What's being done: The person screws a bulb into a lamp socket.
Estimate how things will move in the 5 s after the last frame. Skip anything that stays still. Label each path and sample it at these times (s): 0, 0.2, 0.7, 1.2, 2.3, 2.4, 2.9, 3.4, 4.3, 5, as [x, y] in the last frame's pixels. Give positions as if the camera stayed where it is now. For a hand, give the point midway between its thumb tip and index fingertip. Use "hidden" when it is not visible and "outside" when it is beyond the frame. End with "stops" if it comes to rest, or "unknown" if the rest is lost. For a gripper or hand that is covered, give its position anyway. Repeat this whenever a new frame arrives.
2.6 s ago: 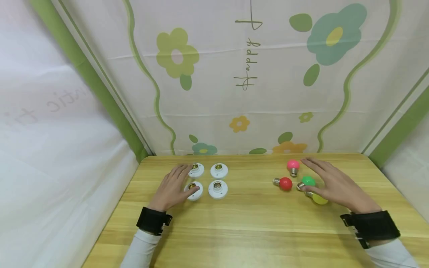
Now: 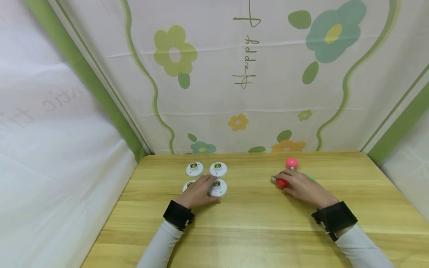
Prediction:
red light bulb: [281, 182] [281, 182] [279, 182] [277, 183] [271, 181] [271, 181] [265, 180] [261, 179] [255, 177] [250, 177]
white lamp socket: [217, 188] [218, 188] [218, 188] [218, 188] [222, 187] [223, 187] [224, 186] [224, 186] [228, 187] [231, 186]
left hand: [219, 191] [219, 190] [219, 192] [219, 191] [225, 189] [224, 188] [227, 189] [228, 188] [232, 190] [235, 190]
right hand: [280, 185] [280, 185] [278, 185] [276, 187] [269, 184] [268, 183] [264, 182] [260, 182] [253, 180] [249, 180]

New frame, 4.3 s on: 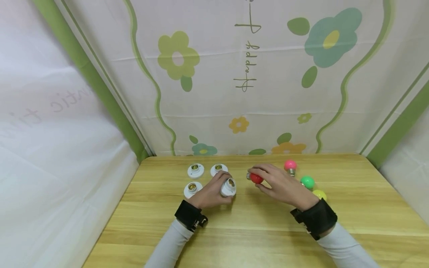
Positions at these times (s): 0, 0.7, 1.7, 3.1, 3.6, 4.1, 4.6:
red light bulb: [255, 178] [251, 177] [247, 181] stops
white lamp socket: [229, 188] [231, 187] [235, 188] [239, 191] stops
left hand: [233, 191] [236, 191] [242, 192] [246, 194] stops

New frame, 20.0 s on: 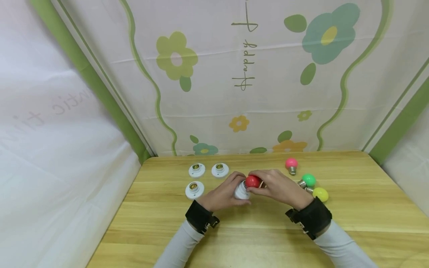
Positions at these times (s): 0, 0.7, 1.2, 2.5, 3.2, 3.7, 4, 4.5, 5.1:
red light bulb: [252, 182] [251, 181] [255, 180] [272, 182] stops
white lamp socket: [242, 191] [248, 191] [252, 190] [270, 190] stops
left hand: [251, 195] [253, 192] [245, 190] [226, 193] [209, 188] [198, 189] [195, 190] stops
right hand: [249, 186] [249, 184] [252, 184] [269, 185] [278, 184] [298, 188] [310, 191] [316, 197] [314, 198]

